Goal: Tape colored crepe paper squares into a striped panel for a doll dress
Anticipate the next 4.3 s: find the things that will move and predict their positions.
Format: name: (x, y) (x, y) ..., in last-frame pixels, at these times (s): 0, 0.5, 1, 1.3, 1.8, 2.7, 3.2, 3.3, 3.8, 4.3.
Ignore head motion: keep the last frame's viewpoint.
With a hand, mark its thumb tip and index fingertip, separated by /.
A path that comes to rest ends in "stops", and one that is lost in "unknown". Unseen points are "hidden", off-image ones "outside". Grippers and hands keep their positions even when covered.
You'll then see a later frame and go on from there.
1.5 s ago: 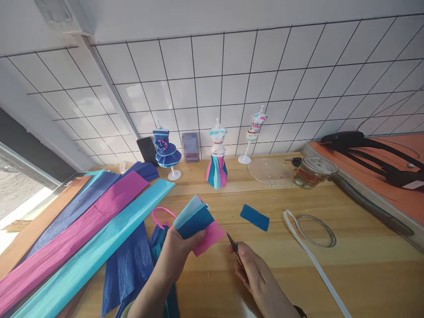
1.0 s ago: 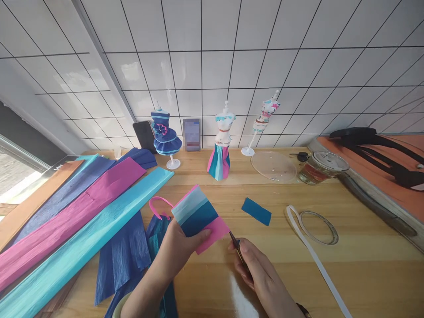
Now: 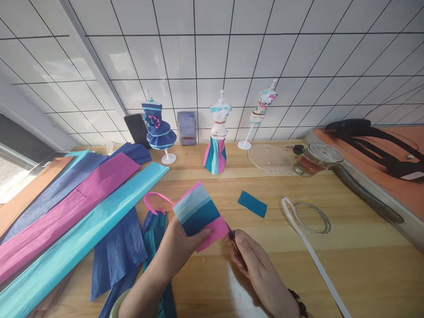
striped crepe paper panel: (201, 216) (201, 217) (201, 216) (200, 215) (199, 214) (208, 223) stops
left hand: (212, 226)/(210, 211) (214, 226)/(211, 212) (214, 226)/(211, 211) (213, 226)/(210, 210) (211, 224)/(205, 205) (219, 235)/(216, 217) (218, 232)/(214, 218) (218, 232)/(214, 218) (218, 233)/(214, 216) (218, 232)/(215, 219)
right hand: (236, 236)/(236, 256) (238, 234)/(227, 251) (238, 234)/(229, 252) (238, 233)/(230, 251) (239, 234)/(228, 251) (241, 232)/(245, 261) stops

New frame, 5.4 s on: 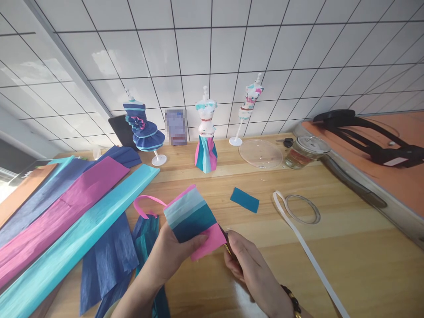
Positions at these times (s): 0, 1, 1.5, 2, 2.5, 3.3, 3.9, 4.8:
striped crepe paper panel: (195, 222) (204, 229) (204, 228) (205, 228) (205, 227) (199, 230) (187, 220) (204, 237)
thread snips: (226, 239) (231, 234) (230, 232) (230, 231) (230, 230) (237, 235) (232, 237) (241, 234)
left hand: (210, 232)/(205, 219) (216, 243)/(215, 220) (217, 244)/(217, 225) (218, 241)/(216, 226) (219, 241)/(217, 224) (204, 225)/(202, 210) (194, 218)/(196, 209) (216, 243)/(218, 223)
right hand: (229, 233)/(235, 263) (232, 230)/(236, 257) (233, 230)/(237, 257) (233, 230)/(237, 256) (234, 229)/(239, 254) (221, 243)/(225, 237) (219, 241)/(221, 240) (221, 239)/(229, 235)

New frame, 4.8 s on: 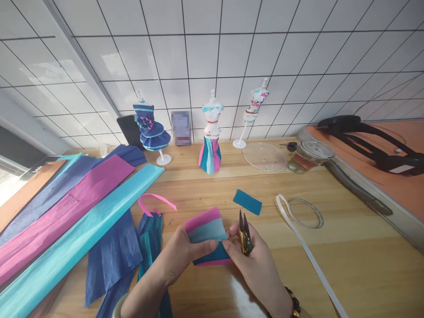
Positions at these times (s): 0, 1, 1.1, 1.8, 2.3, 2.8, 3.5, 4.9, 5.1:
thread snips: (244, 234) (227, 240) (227, 240) (228, 236) (228, 234) (228, 234) (237, 236) (227, 232) (227, 233)
left hand: (219, 242)/(221, 223) (212, 231)/(210, 213) (213, 231)/(210, 212) (216, 231)/(212, 213) (217, 231)/(212, 213) (218, 231)/(214, 215) (218, 233)/(214, 215) (211, 225)/(214, 216) (213, 228)/(216, 222)
right hand: (225, 238)/(232, 235) (232, 236)/(224, 255) (232, 235)/(223, 254) (230, 232)/(223, 253) (229, 232)/(227, 253) (231, 232)/(231, 254) (223, 237)/(224, 246) (230, 232)/(218, 234) (230, 233)/(218, 240)

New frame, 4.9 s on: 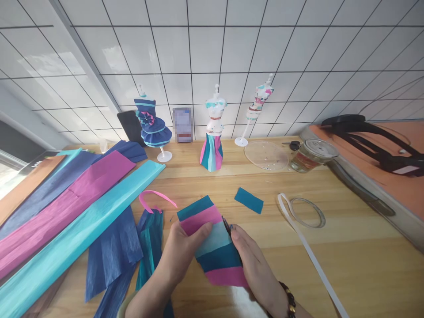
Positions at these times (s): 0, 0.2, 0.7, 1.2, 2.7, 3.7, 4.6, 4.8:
thread snips: (229, 230) (229, 231) (230, 231) (231, 232) (232, 231) (234, 237) stops
left hand: (213, 223)/(216, 214) (215, 225)/(217, 219) (219, 227)/(219, 220) (221, 228)/(222, 220) (222, 230)/(222, 227) (206, 219)/(208, 215) (219, 226)/(220, 220) (220, 226)/(221, 220)
right hand: (233, 230)/(219, 232) (232, 231)/(219, 238) (233, 231)/(222, 233) (233, 229)/(229, 248) (233, 230)/(235, 251) (217, 243)/(220, 237) (234, 229)/(224, 225) (235, 230)/(221, 227)

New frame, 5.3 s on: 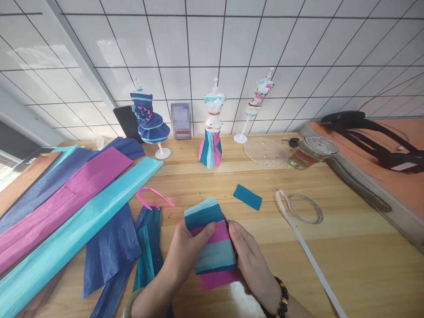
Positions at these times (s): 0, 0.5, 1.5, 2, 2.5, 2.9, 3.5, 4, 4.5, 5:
striped crepe paper panel: (212, 243) (213, 243) (208, 239) (203, 240) (208, 244) (208, 244) (209, 246) (208, 247) (204, 245) (192, 235)
thread snips: (229, 230) (229, 230) (232, 231) (226, 234) (225, 231) (225, 230) (225, 230) (234, 219) (237, 206) (245, 209)
left hand: (218, 223)/(219, 218) (218, 223)/(219, 221) (210, 218)/(212, 213) (198, 209)/(201, 205) (211, 221)/(209, 214) (212, 219)/(212, 214) (213, 220)/(211, 215) (207, 216)/(205, 211) (198, 211)/(198, 207) (175, 199)/(175, 196)
right hand: (230, 224)/(217, 231) (231, 223)/(227, 242) (217, 234)/(217, 227) (229, 226)/(213, 230) (229, 228)/(220, 242) (229, 232)/(221, 244) (226, 230)/(220, 243) (236, 220)/(223, 211) (239, 218)/(238, 203) (211, 254)/(206, 225)

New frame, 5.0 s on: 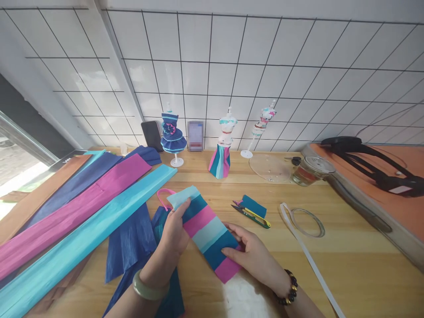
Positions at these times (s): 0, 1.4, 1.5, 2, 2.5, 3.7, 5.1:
striped crepe paper panel: (205, 231) (227, 207) (227, 208) (225, 207) (224, 209) (214, 250) (221, 298)
mini mannequin with striped skirt: (224, 145) (224, 145) (224, 145) (224, 145) (224, 145) hidden (220, 201)
left hand: (192, 200)/(192, 197) (193, 202)/(197, 202) (193, 201)/(198, 202) (190, 199)/(195, 200) (188, 199)/(190, 201) (210, 226)/(208, 231) (228, 271)/(226, 255)
right hand: (222, 248)/(217, 224) (265, 204)/(260, 201) (264, 205)/(261, 200) (261, 205)/(259, 200) (266, 209)/(258, 206) unknown

